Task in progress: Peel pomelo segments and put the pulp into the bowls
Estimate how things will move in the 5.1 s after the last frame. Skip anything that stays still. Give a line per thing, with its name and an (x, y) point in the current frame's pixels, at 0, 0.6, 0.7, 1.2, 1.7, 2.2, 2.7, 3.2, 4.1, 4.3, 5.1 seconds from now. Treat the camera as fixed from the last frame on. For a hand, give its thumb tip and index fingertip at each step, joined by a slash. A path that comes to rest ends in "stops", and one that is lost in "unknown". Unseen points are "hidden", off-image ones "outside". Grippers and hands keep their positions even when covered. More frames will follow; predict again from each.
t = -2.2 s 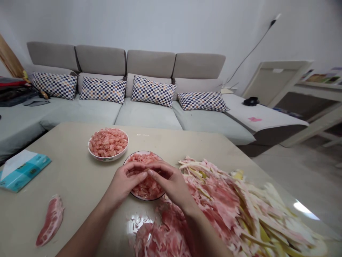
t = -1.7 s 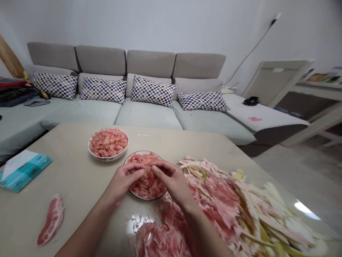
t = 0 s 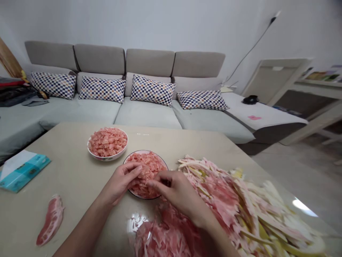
chunk of pink pomelo pulp: (140, 168) (149, 170) (149, 169) (145, 168) (145, 169) (140, 166) (142, 167) stops
left hand: (144, 167)/(146, 169) (149, 173)/(148, 168) (148, 172)/(148, 167) (144, 168)/(144, 164) (145, 169)/(145, 165) (141, 165)/(140, 161) (141, 165)/(142, 162) (144, 168)/(145, 164) (143, 169)/(143, 164) (146, 172)/(145, 165) (142, 167)/(140, 165)
right hand: (149, 184)/(149, 189) (150, 167)/(147, 172) (150, 166)/(149, 171) (147, 169)/(145, 161) (148, 171)/(143, 167) (153, 164)/(149, 162) (147, 170)/(145, 167) (147, 170)/(145, 165) (152, 167)/(149, 165) (150, 168)/(146, 164) (152, 166)/(147, 162)

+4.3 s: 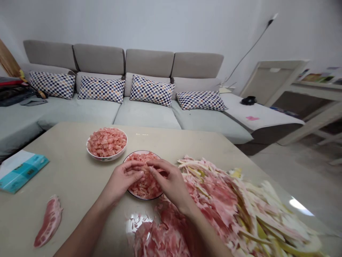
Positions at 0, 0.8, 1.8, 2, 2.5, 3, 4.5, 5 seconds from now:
small pomelo segment piece: hidden hidden hidden hidden (102, 207) hidden (101, 207) (140, 195)
left hand: (145, 172)/(144, 165) (142, 167)/(140, 165) (131, 165)/(135, 163) (127, 196)/(128, 200) (126, 209)/(132, 215) (143, 167)/(147, 164) (104, 207)/(107, 205) (145, 203)/(140, 184)
right hand: (149, 168)/(145, 165) (152, 166)/(147, 162) (156, 166)/(149, 162) (159, 166)/(152, 163) (167, 169)/(158, 166) (173, 165)/(166, 163) (162, 175)/(155, 172) (150, 188)/(144, 186)

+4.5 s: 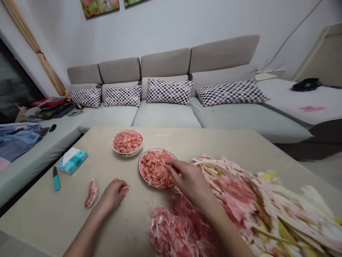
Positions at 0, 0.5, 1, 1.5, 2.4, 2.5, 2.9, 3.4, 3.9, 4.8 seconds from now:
small pomelo segment piece: (125, 189) (149, 177) (150, 178) (148, 184) (145, 187) (145, 187) (146, 186) (147, 180) (147, 186) (146, 201)
left hand: (127, 189)/(129, 189) (154, 183)/(151, 171) (152, 176)/(151, 176) (143, 184)/(148, 180) (141, 187)/(145, 182) (142, 187)/(147, 183) (147, 182)/(152, 181) (148, 175)/(151, 174) (145, 182)/(145, 173) (144, 197)/(146, 192)
right hand: (169, 166)/(164, 164) (157, 173)/(153, 171) (156, 171)/(156, 180) (156, 173)/(156, 183) (162, 171)/(161, 181) (163, 171)/(162, 180) (164, 170)/(162, 179) (170, 176)/(166, 182) (157, 195)/(152, 192) (166, 196)/(162, 199)

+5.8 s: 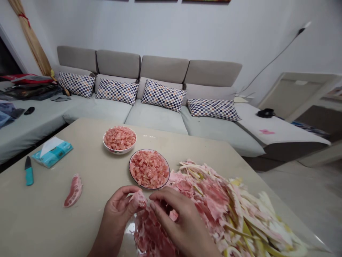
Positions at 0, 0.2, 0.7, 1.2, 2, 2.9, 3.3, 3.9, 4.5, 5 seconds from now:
small pomelo segment piece: (140, 200) (140, 201) (141, 204) (146, 207) (146, 210) (140, 202) (145, 202) (145, 203) (144, 205) (141, 206)
left hand: (140, 197)/(139, 191) (141, 199)/(139, 192) (143, 203)/(140, 194) (144, 204)/(144, 198) (148, 209)/(148, 202) (136, 198)/(141, 194) (138, 196)/(143, 192) (143, 202)/(146, 192) (146, 205)/(147, 198) (145, 202)/(142, 204)
right hand: (153, 203)/(148, 203) (150, 204)/(144, 204) (155, 207)/(151, 214) (162, 211)/(157, 216) (158, 210)/(156, 214) (175, 200)/(173, 205) (163, 209)/(162, 219) (150, 204)/(148, 202) (152, 197)/(151, 207) (170, 190)/(168, 199)

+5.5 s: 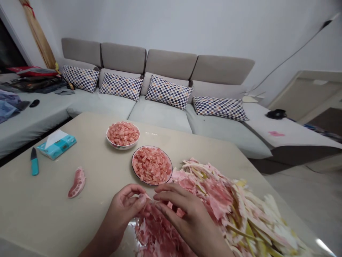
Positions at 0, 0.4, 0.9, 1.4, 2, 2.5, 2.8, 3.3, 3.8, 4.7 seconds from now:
small pomelo segment piece: (145, 199) (149, 203) (151, 208) (149, 207) (151, 207) (153, 210) (154, 210) (153, 211) (153, 216) (134, 192)
left hand: (147, 196)/(146, 195) (149, 200)/(148, 198) (151, 209)/(152, 207) (150, 205)/(149, 202) (149, 206)/(149, 200) (152, 210)/(152, 205) (151, 212)/(153, 207) (152, 206)/(153, 203) (150, 216)/(153, 213) (134, 184)/(136, 187)
right hand: (160, 203)/(153, 202) (158, 201)/(153, 208) (160, 203)/(157, 211) (156, 204)/(150, 206) (156, 207)/(151, 207) (161, 203)/(157, 208) (159, 200)/(157, 207) (156, 197)/(158, 206) (156, 194)/(158, 204) (154, 218)/(140, 204)

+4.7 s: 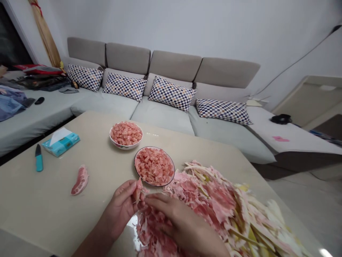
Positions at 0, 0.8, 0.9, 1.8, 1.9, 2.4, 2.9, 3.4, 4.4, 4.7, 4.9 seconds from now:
small pomelo segment piece: (138, 191) (142, 194) (139, 191) (146, 191) (146, 192) (145, 192) (149, 194) (147, 194) (139, 178) (133, 174) (134, 176)
left hand: (138, 184)/(140, 187) (143, 187)/(144, 193) (139, 183)/(141, 188) (146, 188)/(148, 189) (147, 190)/(148, 190) (144, 186)/(144, 190) (143, 186)/(141, 186) (145, 189)/(150, 188) (136, 181)/(137, 173) (131, 177)/(132, 171) (134, 178)/(134, 173)
right hand: (158, 218)/(143, 204) (152, 185)/(150, 188) (157, 177)/(154, 177) (148, 196)/(147, 190) (148, 198)/(146, 191) (150, 196)/(149, 191) (154, 194)/(153, 189) (152, 194)/(151, 190) (148, 202)/(144, 199) (149, 207)/(141, 196) (147, 211)/(145, 211)

